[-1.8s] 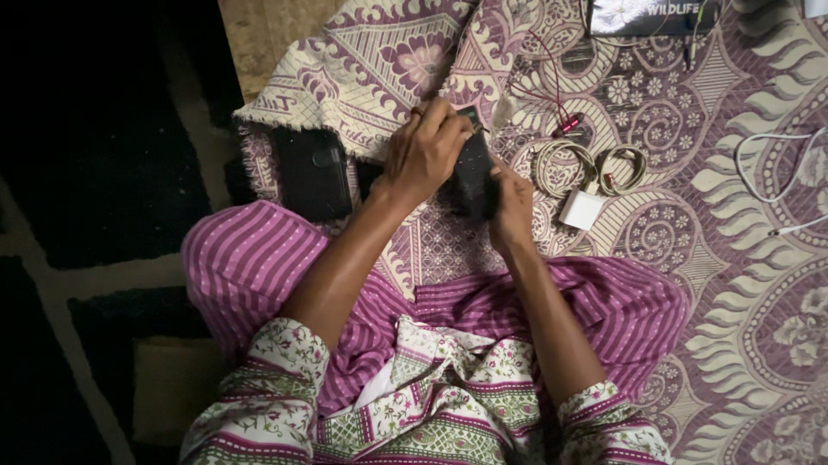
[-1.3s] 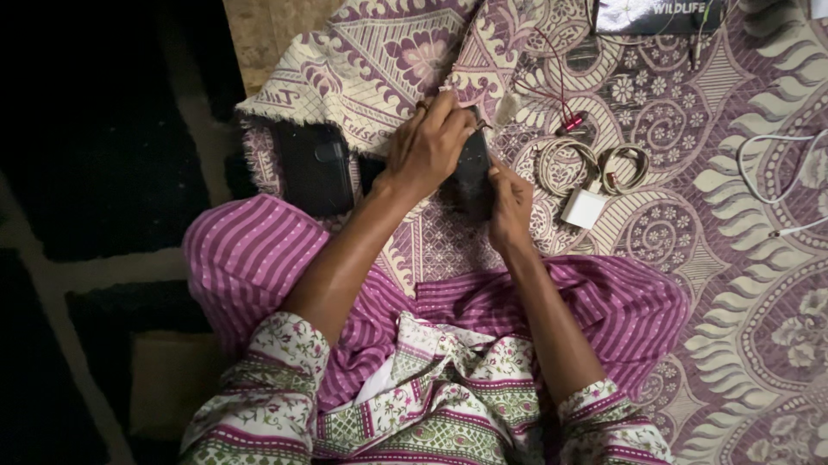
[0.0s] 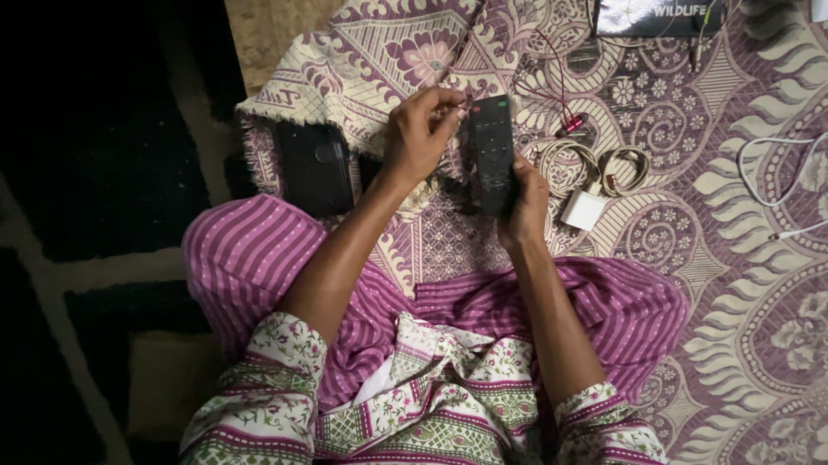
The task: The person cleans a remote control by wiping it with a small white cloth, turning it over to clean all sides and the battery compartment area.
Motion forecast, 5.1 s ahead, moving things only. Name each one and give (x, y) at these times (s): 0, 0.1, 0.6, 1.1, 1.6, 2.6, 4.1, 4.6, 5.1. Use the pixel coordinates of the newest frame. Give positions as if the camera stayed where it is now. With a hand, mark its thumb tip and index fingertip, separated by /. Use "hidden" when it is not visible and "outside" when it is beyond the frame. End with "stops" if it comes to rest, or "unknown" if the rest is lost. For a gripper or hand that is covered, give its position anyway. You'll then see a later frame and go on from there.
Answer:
black remote control: (493, 155) (490, 157) (478, 166) (478, 170) (481, 167) (479, 169) stops
left hand: (456, 112)/(458, 100) (463, 118)/(465, 112) (466, 128)/(462, 129) (469, 136)/(463, 134) (460, 114)/(455, 109) (470, 139)/(470, 133) (473, 137)/(474, 122) (464, 132)/(457, 130) (470, 141)/(468, 133)
right hand: (519, 165)/(496, 144) (517, 168)/(497, 144) (505, 170)/(490, 162) (500, 173)/(489, 159) (507, 173)/(488, 156) (502, 173)/(488, 154) (501, 173)/(493, 157) (490, 176)/(488, 158) (490, 179)/(492, 158)

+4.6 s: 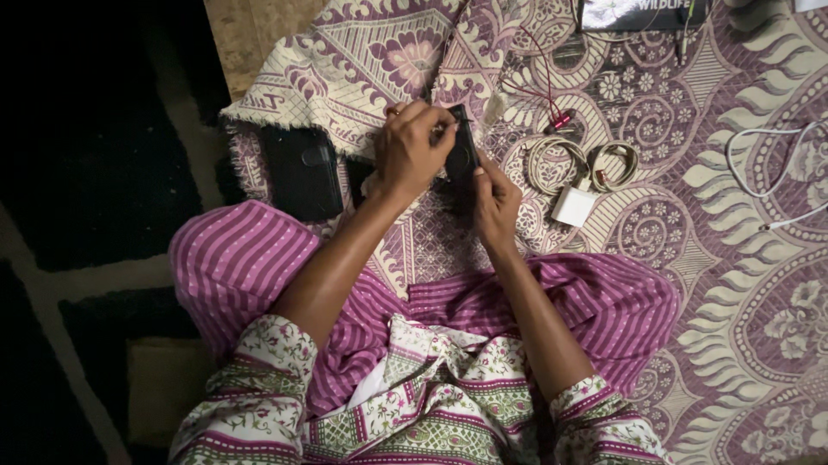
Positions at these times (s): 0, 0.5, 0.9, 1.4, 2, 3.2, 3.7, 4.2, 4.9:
black remote control: (462, 159) (463, 160) (462, 161) (462, 160) (468, 159) (525, 156) (498, 161) (489, 161) (479, 165)
purple and cream patterned sheet: (414, 71) (415, 75) (417, 79) (421, 80) (425, 78) (428, 77) stops
left hand: (452, 125)/(445, 124) (458, 134)/(456, 126) (452, 133)/(449, 131) (453, 136)/(454, 133) (458, 135)/(458, 131) (453, 132)/(457, 127) (481, 151)/(482, 148) (471, 146)/(474, 137) (472, 141)/(461, 128)
right hand: (480, 170)/(477, 151) (480, 172)/(481, 150) (474, 174)/(477, 150) (467, 179)/(473, 155) (463, 187)/(478, 155) (547, 171)/(527, 145) (524, 174)/(499, 153) (511, 171)/(488, 144) (493, 176)/(487, 152)

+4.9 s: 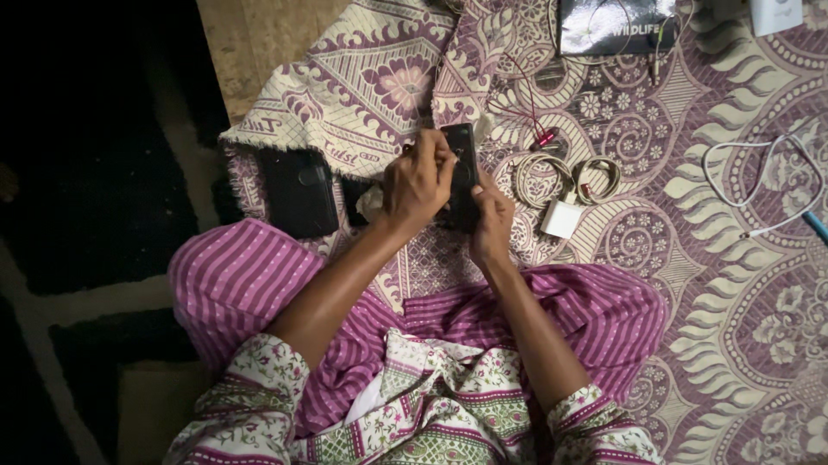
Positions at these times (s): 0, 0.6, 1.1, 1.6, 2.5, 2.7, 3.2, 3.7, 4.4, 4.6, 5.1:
black remote control: (462, 178) (463, 178) (484, 169) (491, 167) (377, 126) (388, 125) (417, 146) (438, 164) (441, 169) (447, 174) (445, 176)
left hand: (452, 156)/(441, 144) (452, 158)/(441, 145) (455, 161)/(445, 148) (445, 147)/(449, 139) (363, 90)/(394, 96) (357, 88)/(403, 96) (392, 100)/(440, 130) (429, 123)/(436, 125) (436, 130)/(450, 127) (440, 136)/(449, 137) (438, 133)/(454, 138)
right hand: (476, 188)/(469, 165) (477, 187)/(471, 163) (506, 178)/(487, 155) (513, 175)/(496, 153) (526, 163)/(496, 144) (464, 166)/(471, 142) (483, 150)/(484, 148) (463, 165)/(456, 145) (464, 158)/(467, 151) stops

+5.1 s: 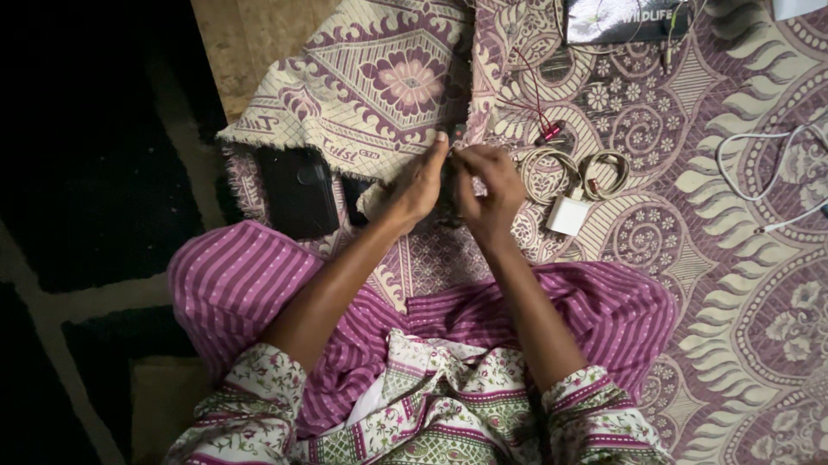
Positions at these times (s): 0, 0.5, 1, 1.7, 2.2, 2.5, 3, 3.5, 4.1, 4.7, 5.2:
black remote control: (446, 178) (453, 182) (455, 189) (452, 197) (449, 209) (442, 202) (439, 191) stops
left hand: (439, 135)/(456, 138) (446, 156)/(450, 166) (449, 154)/(456, 155) (456, 167)/(454, 176) (455, 166)/(457, 177) (452, 149)/(454, 149) (437, 135)/(445, 142) (434, 139)/(454, 177) (440, 148)/(444, 147) (437, 140)/(450, 142) (435, 142)/(442, 148)
right hand: (464, 163)/(463, 151) (470, 159)/(472, 154) (468, 161)/(493, 152) (482, 163)/(495, 157) (483, 165)/(495, 161) (491, 162)/(507, 152) (472, 165)/(490, 156) (487, 162)/(509, 149) (471, 165)/(489, 159) (481, 163)/(498, 155) (464, 173)/(470, 164)

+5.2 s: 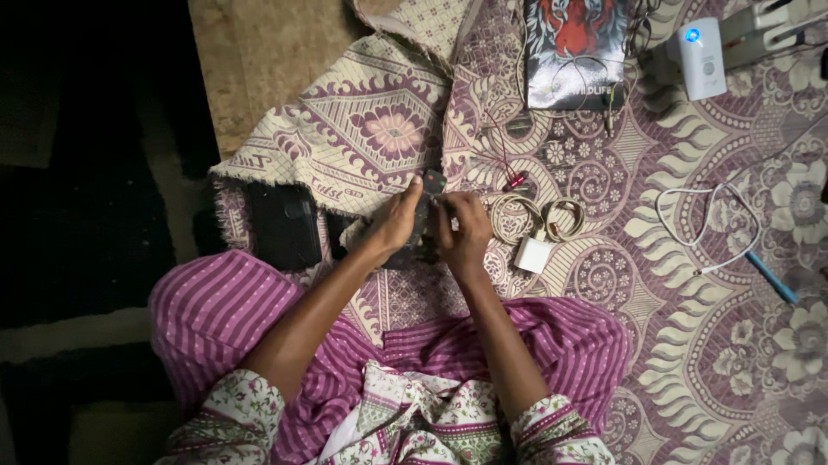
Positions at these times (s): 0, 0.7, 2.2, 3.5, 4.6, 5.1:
black remote control: (419, 220) (414, 215) (410, 204) (415, 205) (407, 201) (406, 197)
left hand: (415, 178)/(422, 184) (401, 175)/(416, 178) (388, 163)/(410, 157) (403, 175)/(427, 178) (395, 166)/(422, 174) (391, 168)/(415, 162)
right hand: (442, 206)/(447, 197) (436, 210)/(438, 204) (448, 213)/(438, 197) (417, 212)/(426, 208) (413, 209)/(415, 205) (417, 211)/(418, 208)

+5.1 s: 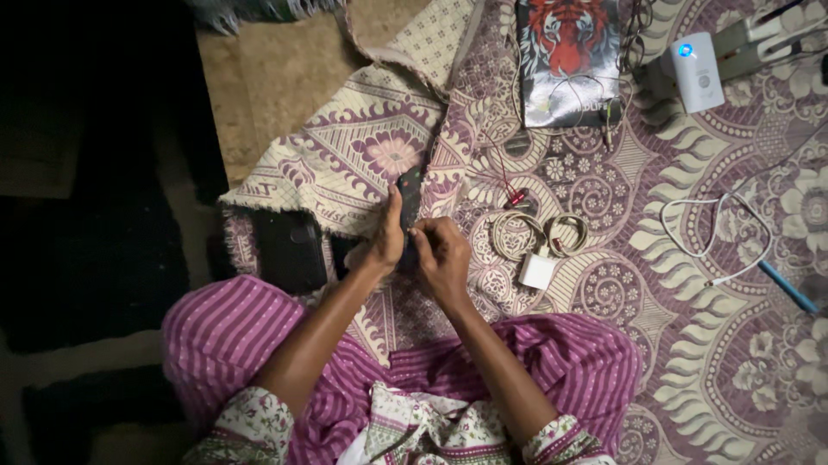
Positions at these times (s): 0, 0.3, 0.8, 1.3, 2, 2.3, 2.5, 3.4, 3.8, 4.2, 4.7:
left hand: (391, 191)/(415, 184) (389, 188)/(409, 177) (390, 185)/(392, 176) (373, 172)/(417, 191) (397, 184)/(426, 183) (404, 194)/(432, 188) (398, 191)/(426, 195) (387, 192)/(414, 186) (390, 193)/(404, 181) (389, 196)/(395, 182) (390, 193)/(397, 178)
right hand: (417, 231)/(418, 229) (417, 228)/(418, 225) (416, 233)/(415, 229) (453, 211)/(451, 210) (432, 224)/(459, 214) (442, 218)/(471, 212) (435, 227)/(462, 218) (430, 231)/(437, 228) (426, 234)/(436, 230) (425, 239)/(432, 236) (424, 238)/(432, 235)

